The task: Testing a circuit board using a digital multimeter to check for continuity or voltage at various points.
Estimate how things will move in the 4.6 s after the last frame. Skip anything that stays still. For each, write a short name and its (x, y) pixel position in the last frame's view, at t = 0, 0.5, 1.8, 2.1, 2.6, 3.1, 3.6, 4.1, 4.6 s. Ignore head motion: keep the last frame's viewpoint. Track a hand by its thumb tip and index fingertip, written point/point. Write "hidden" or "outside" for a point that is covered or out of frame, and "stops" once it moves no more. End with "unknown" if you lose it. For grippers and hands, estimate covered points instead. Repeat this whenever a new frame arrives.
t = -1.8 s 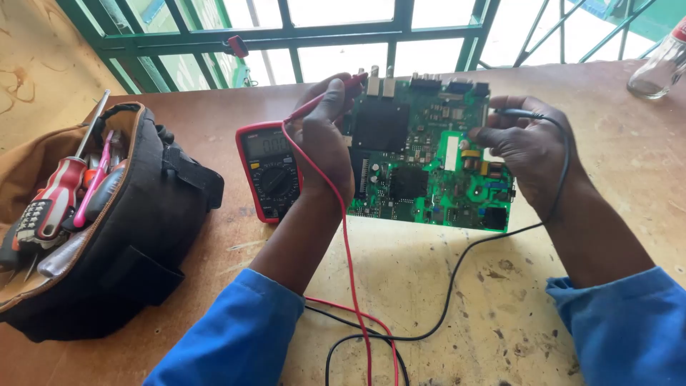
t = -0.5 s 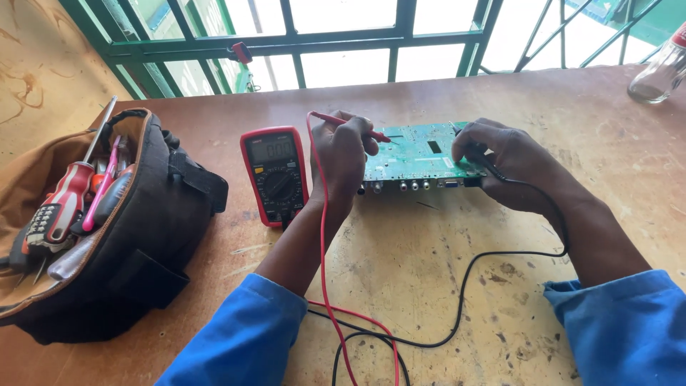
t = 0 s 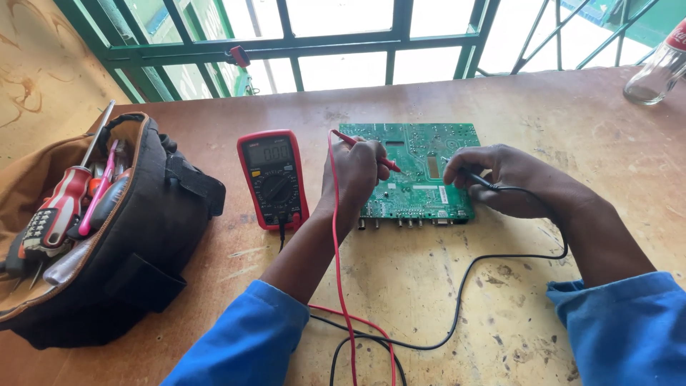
red test probe with lead: (367, 151) (370, 145) (351, 149) (352, 151) (344, 141) (348, 140) (352, 145) stops
black test probe with lead: (478, 180) (457, 156) (433, 157) (433, 160) (435, 157) (433, 163) (435, 165) (434, 172) (436, 173)
left hand: (378, 154)/(389, 169) (386, 144)/(391, 150) (365, 149)/(369, 157) (366, 152)/(369, 161) (354, 135)/(359, 139) (359, 136)/(365, 141) (363, 141)/(368, 144) stops
right hand: (468, 188)/(446, 188) (431, 150)/(414, 141) (418, 154)/(410, 153) (420, 155)/(410, 161) (422, 153)/(411, 157) (421, 158)/(410, 162) (421, 161)/(413, 163) (416, 166)/(415, 169) (418, 169)/(417, 170)

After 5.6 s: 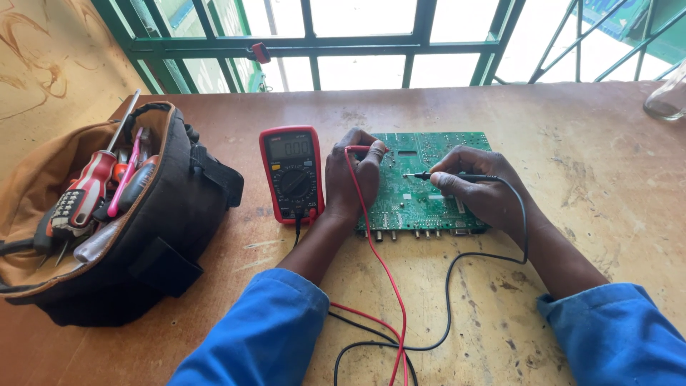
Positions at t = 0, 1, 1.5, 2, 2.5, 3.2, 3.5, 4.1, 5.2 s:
red digital multimeter: (293, 175) (293, 175) (293, 175) (293, 175) (293, 175) (293, 175) (293, 175) (293, 175) (308, 159)
red test probe with lead: (369, 149) (369, 148) (369, 149) (368, 149) (369, 148) (383, 152) (383, 150) (365, 151) (267, 169)
black test probe with lead: (450, 177) (451, 175) (451, 176) (476, 156) (469, 158) (442, 163) (440, 162) (415, 159) (325, 162)
left hand: (380, 142)/(383, 147) (382, 144)/(385, 148) (381, 144)/(384, 149) (380, 144)/(384, 148) (382, 144)/(385, 148) (397, 146)/(398, 150) (396, 144)/(396, 148) (378, 144)/(380, 137) (278, 166)/(281, 150)
right hand: (432, 179)/(430, 174) (436, 173)/(430, 175) (434, 170)/(429, 172) (460, 152)/(456, 149) (453, 155)/(443, 148) (428, 164)/(415, 154) (425, 163)/(413, 151) (389, 160)/(386, 146) (312, 156)/(297, 150)

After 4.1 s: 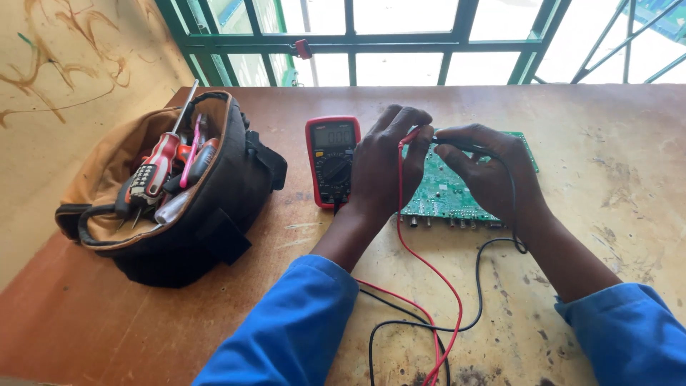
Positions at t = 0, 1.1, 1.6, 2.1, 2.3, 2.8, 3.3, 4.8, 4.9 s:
red digital multimeter: (333, 162) (353, 142) (352, 140) (353, 140) (352, 139) stops
red test probe with lead: (415, 135) (318, 147) (311, 147) (311, 148) (311, 149) (320, 152) stops
black test probe with lead: (463, 146) (374, 144) (356, 148) (354, 146) (354, 145) (348, 150) (376, 141) (366, 140) (366, 139)
left hand: (428, 129)/(431, 122) (327, 146)/(335, 129) (327, 146)/(322, 134) (327, 145)/(321, 134) (329, 149)/(321, 133) (329, 152)/(326, 140) stops
right hand: (437, 145)/(434, 132) (361, 137)/(348, 131) (358, 161)/(339, 152) (364, 165)/(352, 162) (365, 164)/(354, 160) (339, 168)/(350, 169) (338, 151)/(369, 143) (351, 141)/(354, 153) (350, 139)/(355, 151)

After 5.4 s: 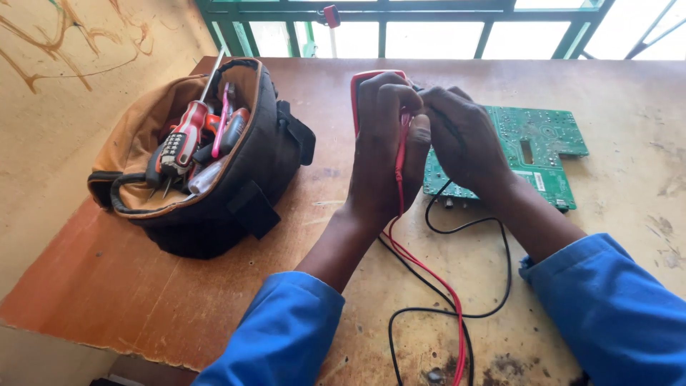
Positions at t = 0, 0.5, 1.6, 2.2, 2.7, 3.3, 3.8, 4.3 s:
red test probe with lead: (404, 134) (469, 122) (460, 125) (455, 128) (460, 127) (464, 127) (465, 128) (462, 123)
black test probe with lead: (439, 114) (555, 125) (568, 119) (591, 120) (592, 124) stops
left hand: (423, 114)/(418, 110) (483, 127)/(484, 116) (470, 127)/(476, 118) (469, 128)/(472, 123) (473, 129)/(473, 128) (481, 131)/(482, 128) (482, 131)/(485, 127) (478, 127)/(480, 122)
right hand: (418, 105)/(407, 109) (537, 119)/(523, 107) (545, 114)/(547, 110) (576, 119)/(569, 116) (587, 115)/(570, 121) (585, 117)/(568, 122) (572, 122)/(574, 127) (573, 121)/(572, 128)

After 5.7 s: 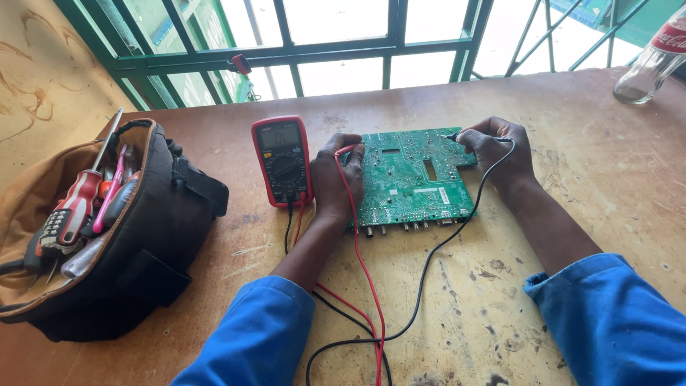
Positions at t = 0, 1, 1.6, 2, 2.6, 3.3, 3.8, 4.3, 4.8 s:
red test probe with lead: (349, 148) (351, 149) (350, 148) (350, 148) (351, 148) (341, 147) (337, 146) (340, 150) (352, 164)
black test probe with lead: (479, 138) (484, 135) (486, 137) (500, 132) (498, 136) (501, 138) (499, 135) stops
left hand: (361, 145)/(363, 137) (362, 145)/(364, 138) (361, 146)/(363, 138) (361, 145)/(362, 138) (361, 146)/(363, 139) (350, 142)/(350, 134) (350, 140)/(349, 134) (356, 143)/(359, 139) (366, 160)/(372, 156)
right hand: (462, 140)/(460, 136) (465, 130)/(467, 132) (469, 134)/(470, 137) (486, 127)/(487, 131) (486, 133)/(486, 135) (488, 137)/(485, 138) (486, 132)/(485, 135) stops

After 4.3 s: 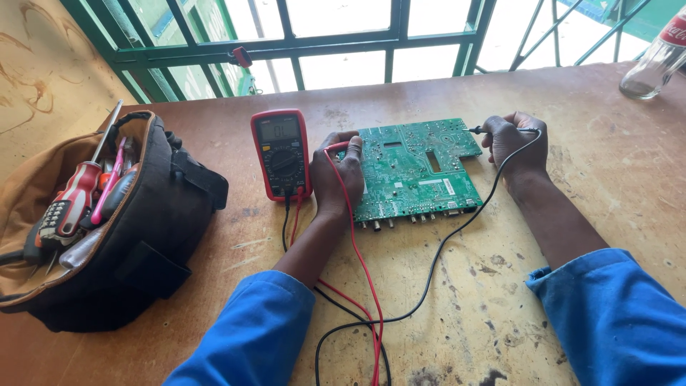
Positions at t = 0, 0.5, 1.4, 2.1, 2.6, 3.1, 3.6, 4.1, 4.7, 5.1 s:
red test probe with lead: (342, 145) (353, 159) stops
black test probe with lead: (501, 130) (501, 129) (499, 129) (454, 138) (437, 152) (437, 154) (436, 154) (433, 165) stops
left hand: (357, 138)/(361, 134) (368, 155)/(374, 151) stops
right hand: (487, 129)/(485, 131) (487, 128)/(484, 131) (483, 130)/(482, 130) (441, 136)/(434, 135) (425, 152)/(418, 155) (426, 153)/(419, 157) (424, 155)/(418, 157) (423, 174)/(417, 167) (426, 175)/(421, 174) (426, 173)/(423, 174)

